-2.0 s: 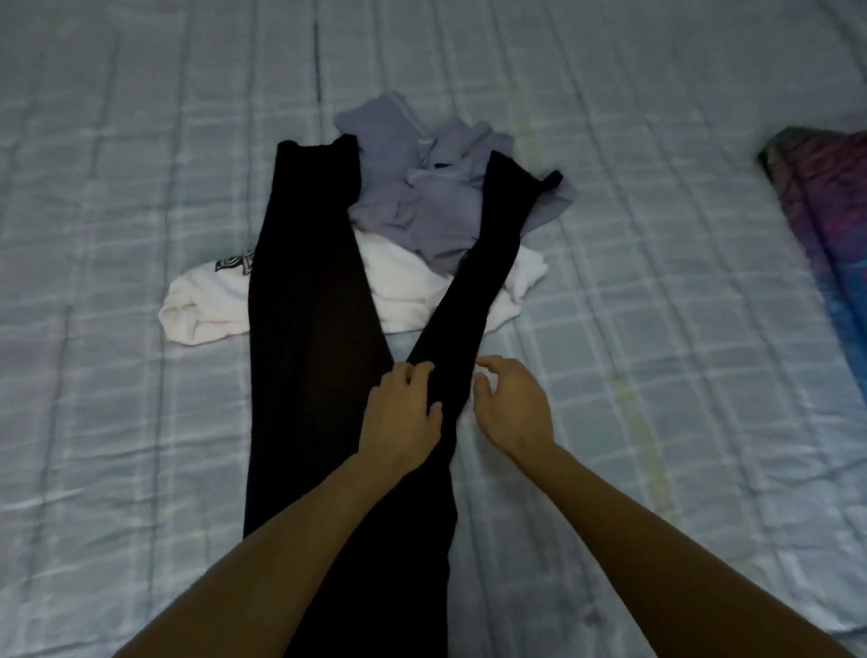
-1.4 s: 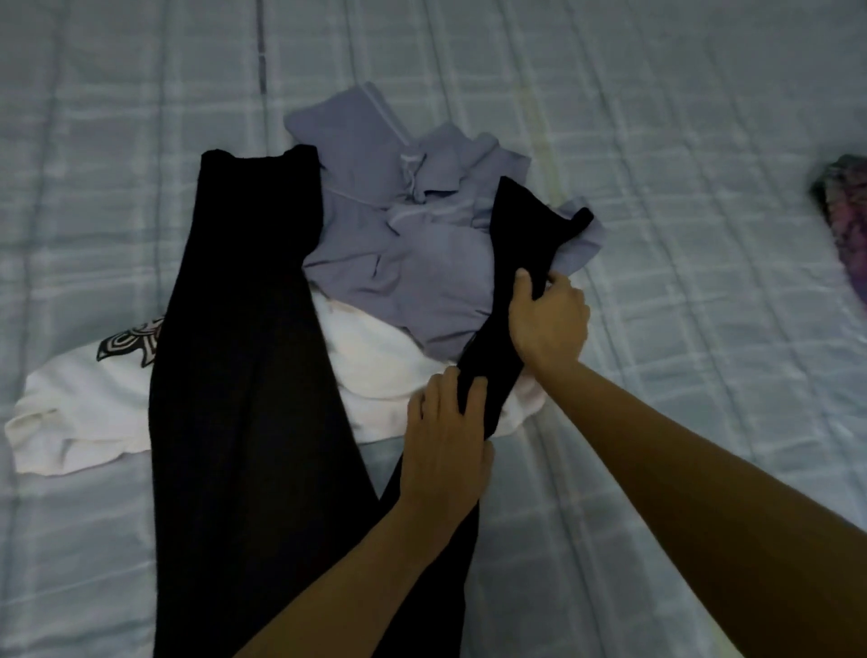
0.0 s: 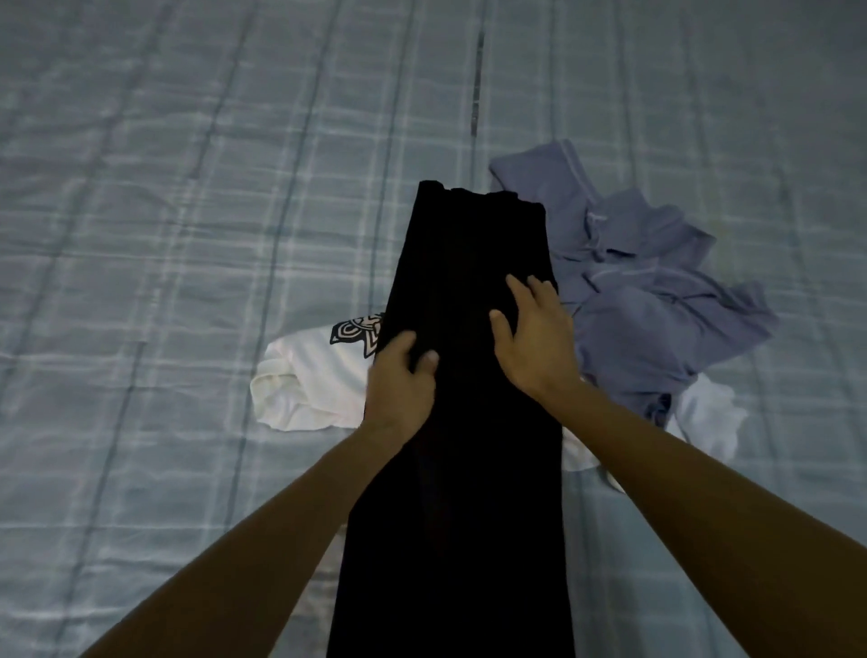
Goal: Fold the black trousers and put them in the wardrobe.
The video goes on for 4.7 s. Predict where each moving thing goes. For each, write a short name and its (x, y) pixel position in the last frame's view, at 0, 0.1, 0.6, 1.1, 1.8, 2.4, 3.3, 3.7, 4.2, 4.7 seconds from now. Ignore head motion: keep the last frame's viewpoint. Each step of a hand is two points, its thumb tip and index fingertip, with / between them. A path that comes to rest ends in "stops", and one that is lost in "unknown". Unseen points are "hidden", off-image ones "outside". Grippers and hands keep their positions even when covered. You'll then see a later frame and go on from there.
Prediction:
black trousers: (461, 475) (449, 481) (443, 511) (447, 494) (446, 476) (447, 503) (451, 596) outside outside outside
left hand: (431, 352)/(428, 340) (389, 325)/(395, 317) (392, 607)/(388, 591) (377, 452)/(342, 452) (443, 239)/(430, 249) (420, 413)/(416, 375) outside outside outside outside
right hand: (497, 308)/(512, 273) (486, 310)/(501, 271) (478, 316)/(506, 277) (482, 291)/(507, 265) (515, 206)/(500, 170) (420, 420)/(420, 380) outside outside outside outside

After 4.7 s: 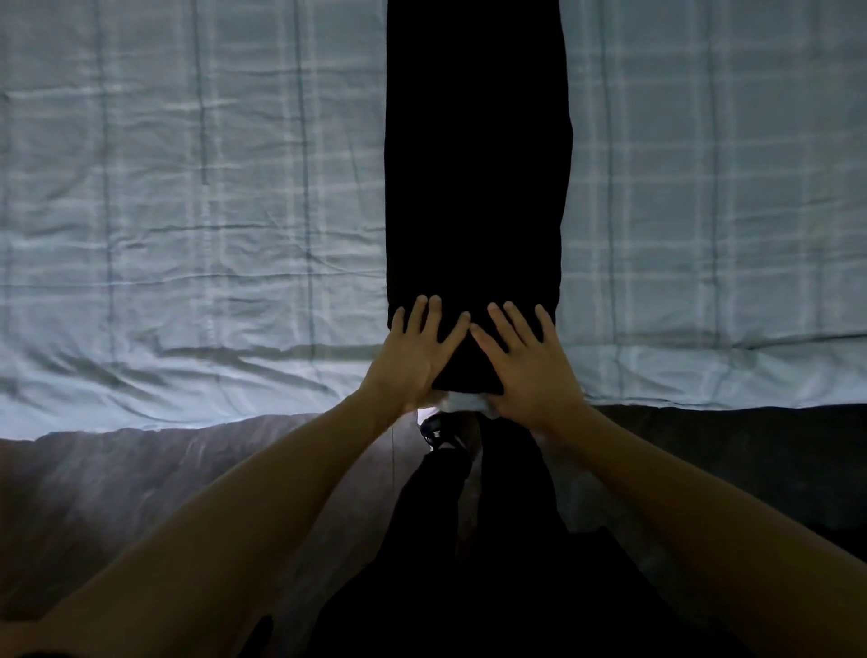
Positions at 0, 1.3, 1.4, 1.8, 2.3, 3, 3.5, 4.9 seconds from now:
black trousers: (477, 136) (469, 101) (468, 91) (471, 113) (461, 139) (458, 100) (456, 125) (472, 38)
left hand: (453, 388)/(461, 307) (424, 192)/(423, 148) (419, 176)/(410, 125) (451, 290)/(450, 230) (458, 330)/(449, 326) (442, 244)/(445, 170) (444, 268)/(457, 260) outside
right hand: (489, 398)/(481, 328) (532, 183)/(514, 140) (532, 185)/(526, 119) (487, 288)/(485, 227) (494, 320)/(499, 309) (492, 241)/(479, 166) (497, 251)/(492, 254) (549, 21)/outside

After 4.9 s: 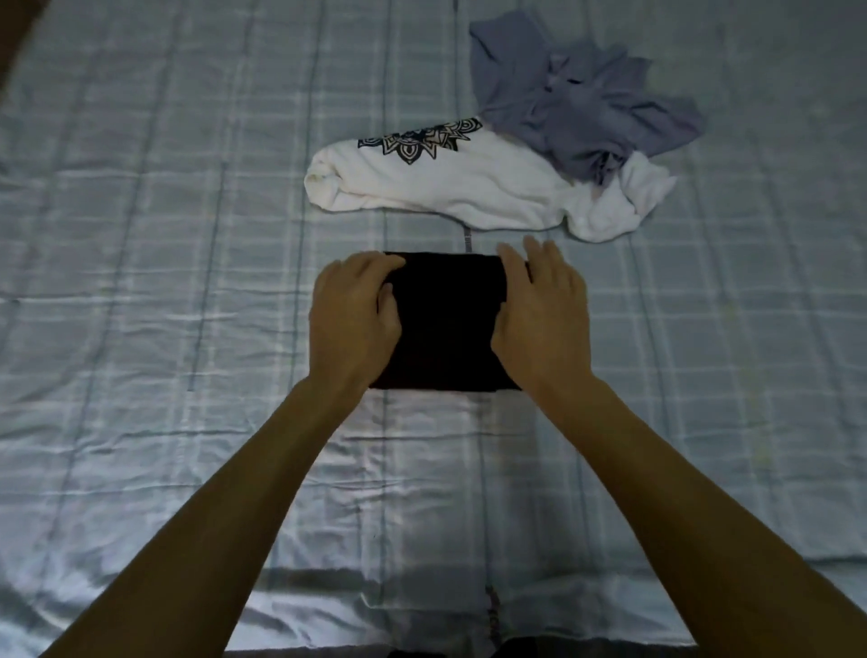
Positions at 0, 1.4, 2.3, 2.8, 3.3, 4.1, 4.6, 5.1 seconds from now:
black trousers: (447, 322) (376, 175) hidden hidden hidden hidden hidden hidden
left hand: (385, 291)/(402, 264) (277, 273)/(308, 142) unknown
right hand: (510, 311)/(504, 257) (448, 254)/(393, 133) unknown

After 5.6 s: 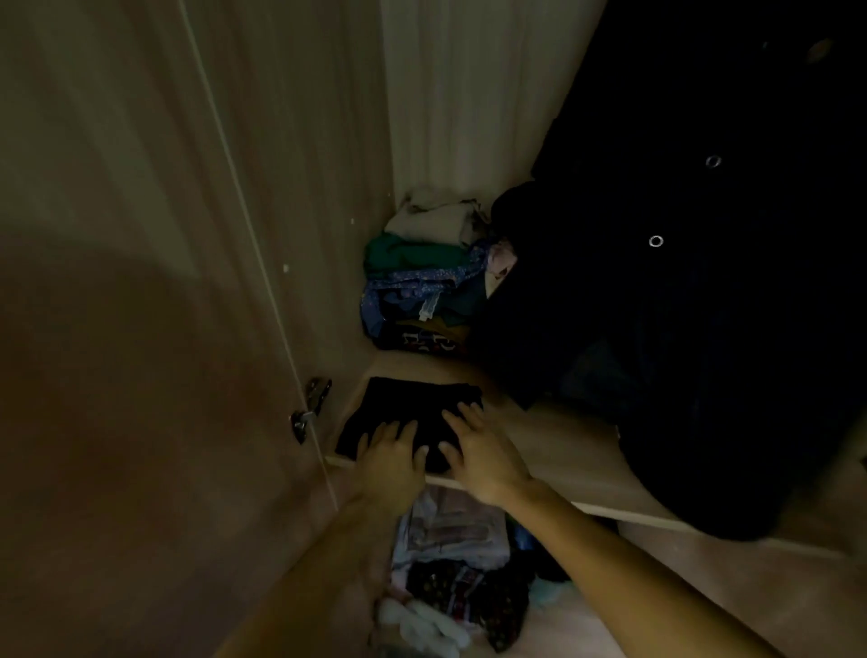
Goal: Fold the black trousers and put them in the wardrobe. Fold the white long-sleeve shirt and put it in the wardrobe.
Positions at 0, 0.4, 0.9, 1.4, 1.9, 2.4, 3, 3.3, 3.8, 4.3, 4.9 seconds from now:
left hand: (424, 439)/(415, 414) (501, 611)/(485, 543) unknown
right hand: (441, 438)/(445, 404) (554, 589)/(559, 540) unknown

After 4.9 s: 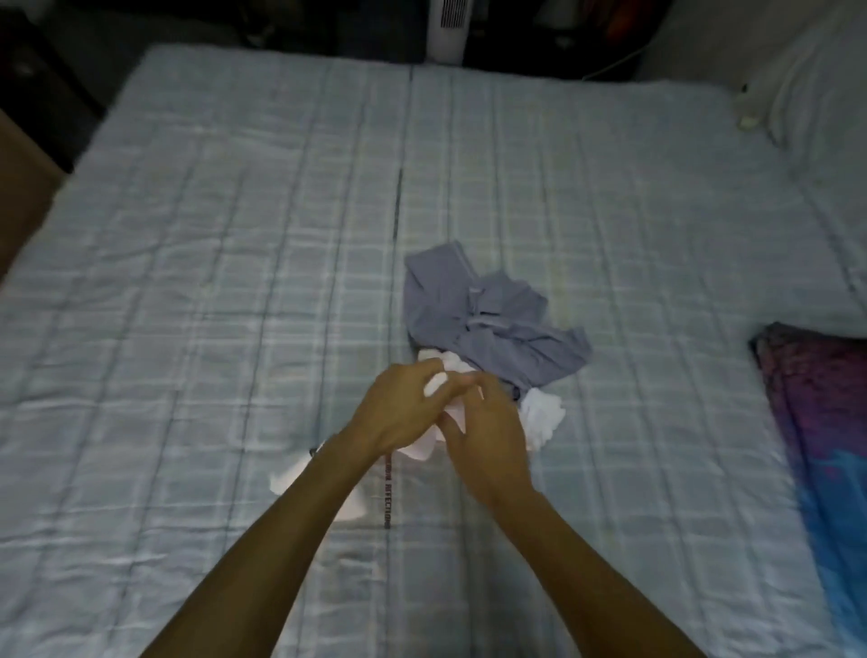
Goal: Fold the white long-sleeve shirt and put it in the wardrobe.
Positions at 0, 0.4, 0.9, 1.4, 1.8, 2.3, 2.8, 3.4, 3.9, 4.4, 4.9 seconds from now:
white long-sleeve shirt: (420, 427) (479, 533) outside outside outside outside outside outside outside outside outside
left hand: (466, 376)/(454, 394) (482, 401)/(474, 381) unknown
right hand: (441, 406)/(452, 380) (580, 387)/(547, 376) unknown

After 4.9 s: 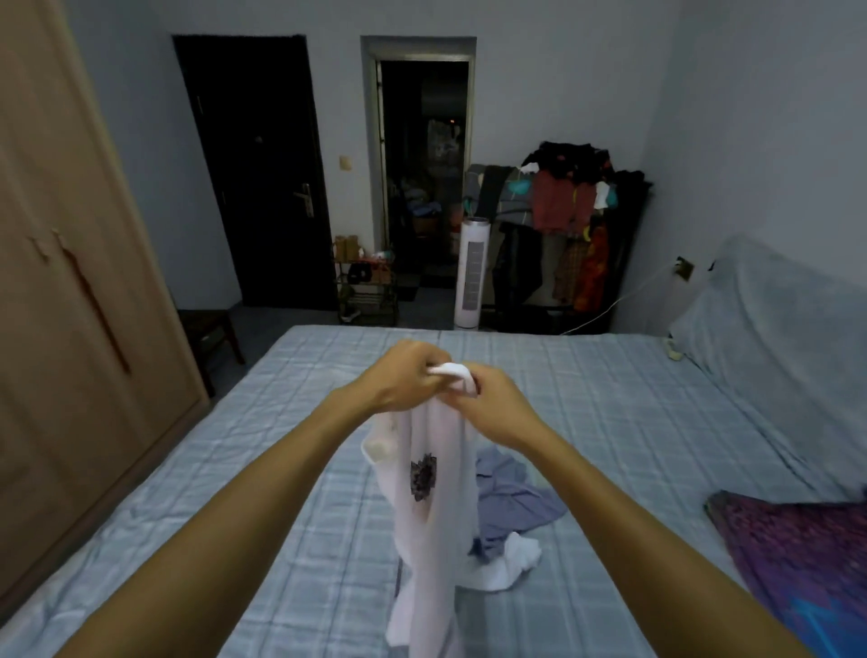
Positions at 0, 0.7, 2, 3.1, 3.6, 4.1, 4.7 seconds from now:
white long-sleeve shirt: (433, 509) (515, 492) outside (449, 615) (449, 656) (433, 655) outside
left hand: (448, 376)/(438, 389) (460, 478)/(451, 472) outside (423, 541)/(412, 526) (425, 610)/(418, 586) outside outside
right hand: (436, 396)/(432, 379) (567, 264)/(550, 275) (747, 570)/(703, 525) (473, 553)/(482, 533) (470, 576)/(482, 552) outside outside

